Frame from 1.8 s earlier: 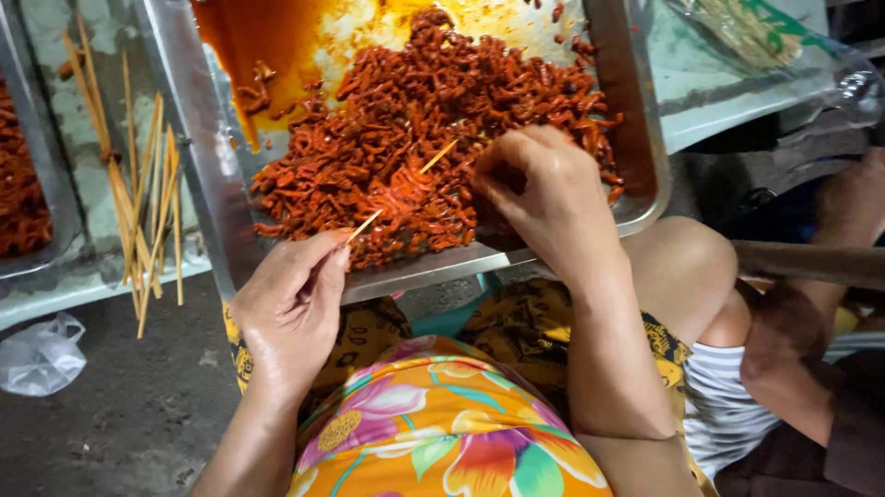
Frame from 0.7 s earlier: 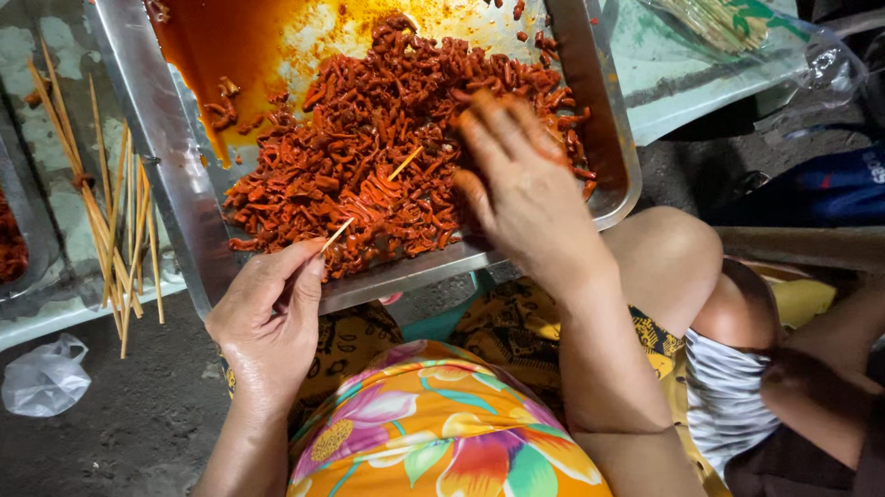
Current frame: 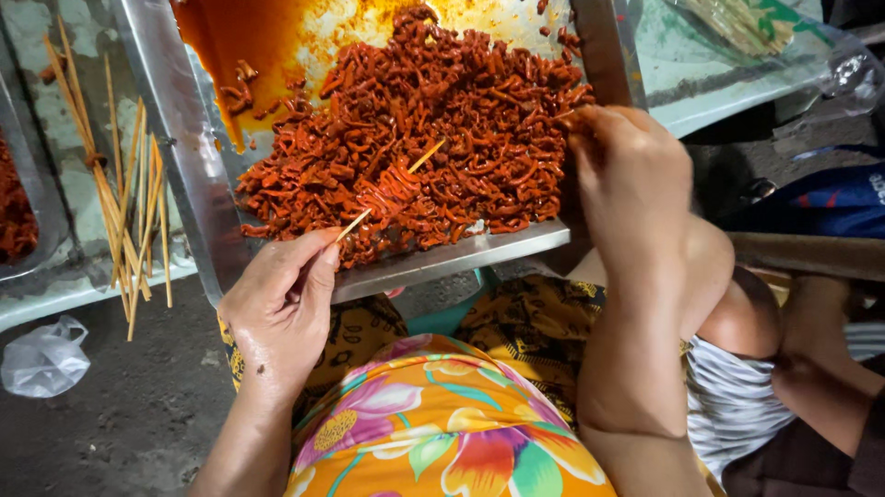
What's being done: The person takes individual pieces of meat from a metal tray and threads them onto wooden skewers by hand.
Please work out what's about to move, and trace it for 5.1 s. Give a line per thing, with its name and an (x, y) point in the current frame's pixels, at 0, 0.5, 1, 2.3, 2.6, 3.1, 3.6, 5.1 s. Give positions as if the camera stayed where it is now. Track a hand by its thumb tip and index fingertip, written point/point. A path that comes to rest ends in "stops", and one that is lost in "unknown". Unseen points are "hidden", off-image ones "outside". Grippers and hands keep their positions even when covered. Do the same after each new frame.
wooden skewer with threaded meat: (390, 192) (388, 190) (382, 189) (394, 188) (394, 186) (401, 191) (418, 197) (406, 194)
marinated meat piece: hidden hidden hidden hidden hidden hidden (468, 143) (498, 123)
left hand: (331, 246)/(327, 234) (329, 245)/(324, 233) (321, 245)/(315, 233) (334, 242)/(330, 230) (336, 241)/(332, 228) (342, 242)/(337, 230) (355, 249)/(349, 237) (345, 249)/(337, 235)
right hand: (579, 134)/(585, 115) (538, 162)/(534, 138) (510, 122)/(524, 83) (521, 139)/(515, 132) (538, 130)/(534, 90) (543, 133)/(542, 112) (493, 157)/(496, 132) (525, 136)/(534, 116)

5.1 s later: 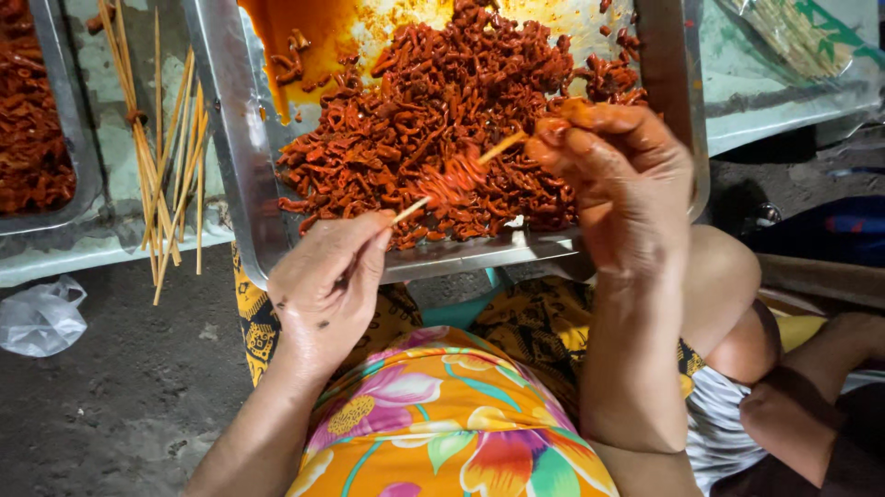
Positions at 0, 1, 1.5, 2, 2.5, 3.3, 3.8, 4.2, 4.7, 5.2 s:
wooden skewer with threaded meat: (455, 181) (461, 177) (462, 180) (462, 174) (467, 180) (468, 168) (402, 136) (345, 117) (359, 127) (357, 127)
marinated meat piece: (557, 119) (539, 112) (538, 117) (537, 116) (544, 118) (477, 153) hidden hidden hidden hidden
left hand: (385, 231)/(380, 216) (392, 227)/(387, 214) (392, 228)/(389, 210) (389, 228)/(388, 210) (391, 232)/(391, 217) (400, 230)/(395, 214) (341, 207)/(335, 194) (310, 204)/(300, 186) (316, 213)/(307, 194) (316, 212)/(307, 192)
right hand: (584, 135)/(596, 116) (560, 136)/(565, 117) (556, 140)/(573, 121) (545, 145)/(559, 134) (562, 146)/(585, 134) (500, 185)/(505, 160) (594, 147)/(603, 126) (516, 159)/(507, 140) (402, 185)/(406, 155) (536, 194)/(510, 171)

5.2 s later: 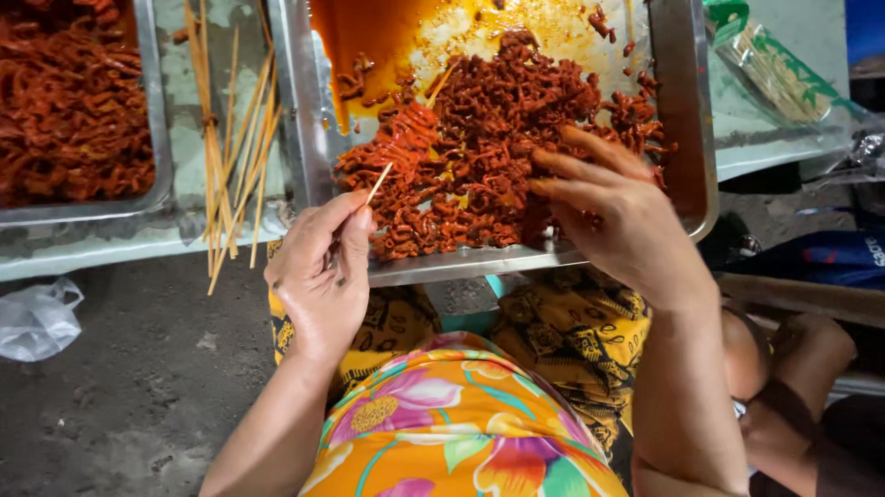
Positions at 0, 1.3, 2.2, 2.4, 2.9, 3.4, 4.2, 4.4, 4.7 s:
right hand: (557, 207)/(537, 184) (611, 182)/(615, 169) (600, 95)/(581, 65) (633, 118)/(618, 92) (501, 230)/(499, 207) (495, 194)/(491, 175) (481, 192)/(474, 174) (437, 194)/(434, 181) (454, 193)/(458, 181)

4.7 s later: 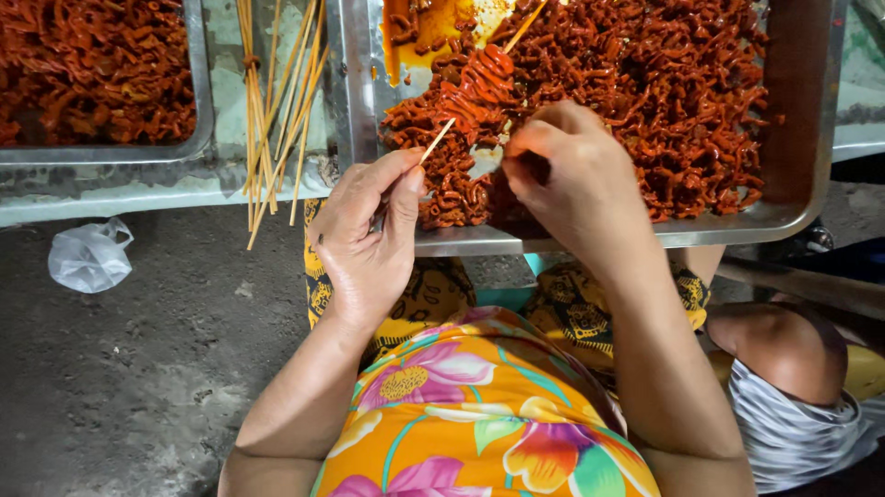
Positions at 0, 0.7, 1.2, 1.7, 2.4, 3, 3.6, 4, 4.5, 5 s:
wooden skewer with threaded meat: (478, 86) (490, 86) (540, 164) (538, 163) (539, 164) (537, 161) (515, 132) (509, 132) (488, 132) (480, 125)
small marinated meat piece: hidden (574, 172) (633, 128) (620, 128) (612, 132) (560, 148) hidden hidden hidden hidden
left hand: (415, 171)/(410, 153) (423, 168)/(416, 151) (453, 199)/(455, 188) (456, 199)/(455, 188) (452, 202)/(456, 183) (456, 203)/(457, 187) (439, 185)/(435, 170) (434, 186)/(433, 171) (427, 184)/(422, 178) (424, 179)/(417, 173)
right hand: (510, 166)/(516, 153) (596, 175)/(594, 152) (674, 123)/(667, 108) (646, 141)/(638, 123) (636, 140)/(638, 121) (577, 148)/(582, 134) (650, 167)/(654, 146) (593, 130)/(604, 102) (580, 204)/(597, 177) (578, 201)/(592, 188)

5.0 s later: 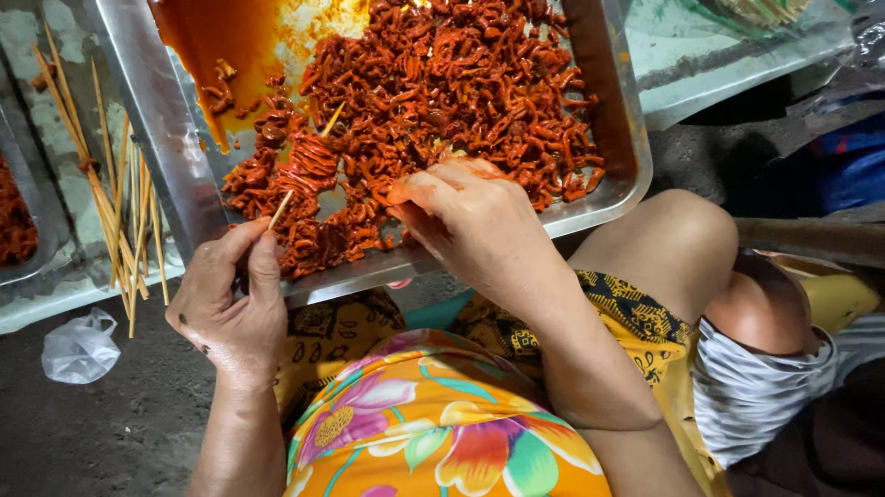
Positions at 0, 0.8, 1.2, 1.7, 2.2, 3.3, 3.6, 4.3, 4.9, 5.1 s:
wooden skewer with threaded meat: (308, 164) (313, 160) (306, 164) (311, 162) (412, 204) (416, 194) (418, 192) (416, 191) (425, 191) (416, 187)
long marinated meat strip: hidden (444, 163) (465, 143) (467, 150) (497, 149) (483, 164) (478, 154) (466, 154) (461, 166) (462, 147)
left hand: (270, 231)/(259, 228) (267, 229)/(260, 220) (267, 230)/(257, 222) (267, 228)/(258, 219) (345, 274)/(334, 258) (336, 258)/(334, 235) (343, 267)/(341, 241) (336, 268)/(335, 248) (351, 264)/(348, 247) (351, 262)/(340, 243)
right hand: (400, 212)/(405, 198) (468, 172)/(469, 156) (499, 140)/(502, 122) (482, 144)/(483, 115) (520, 129)/(520, 105) (499, 152)/(496, 132) (496, 145)/(481, 125) (490, 146)/(495, 132) (481, 157)/(476, 134) (502, 149)/(504, 109)

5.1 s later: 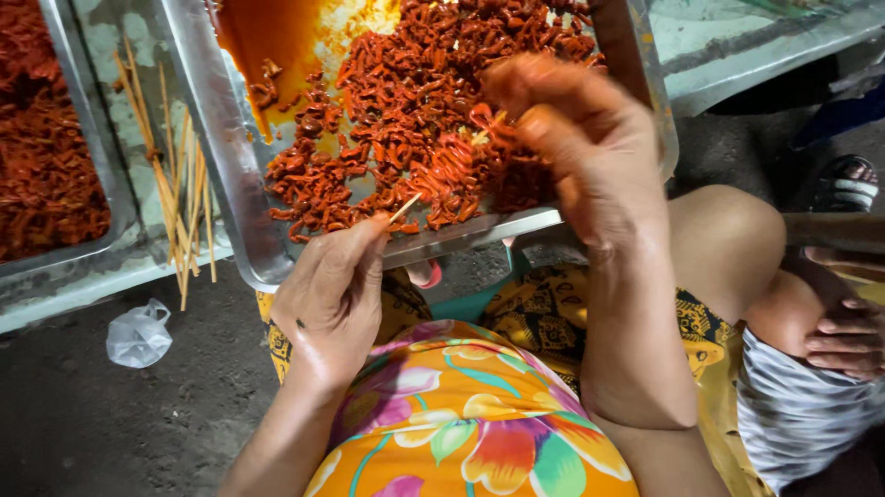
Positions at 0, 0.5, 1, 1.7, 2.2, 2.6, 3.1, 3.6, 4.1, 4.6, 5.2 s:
wooden skewer with threaded meat: (447, 168) (442, 169) (446, 170) (441, 169) (443, 174) (446, 177) (442, 179) (445, 183) (454, 173) (449, 168) (457, 154)
long marinated meat strip: (492, 127) (490, 118) (498, 127) (493, 119) (494, 131) (499, 133) (496, 142) (496, 151) (487, 136) (476, 135) (476, 127)
left hand: (382, 239)/(373, 219) (375, 244)/(369, 224) (382, 246)/(374, 223) (373, 258)/(369, 223) (370, 250)/(369, 224) (372, 254)/(370, 225) (368, 262)/(368, 229) (369, 241)/(365, 223) (383, 245)/(380, 225) (386, 232)/(379, 212) (398, 226)/(394, 207)
right hand: (532, 128)/(536, 89) (549, 113)/(512, 99) (534, 122)/(542, 98) (508, 137)/(517, 119) (532, 128)/(517, 110) (533, 127)/(534, 109) (527, 137)/(525, 117) (533, 148)/(523, 134) (518, 139)/(501, 119) (508, 135)/(489, 125) (508, 118)/(486, 98)

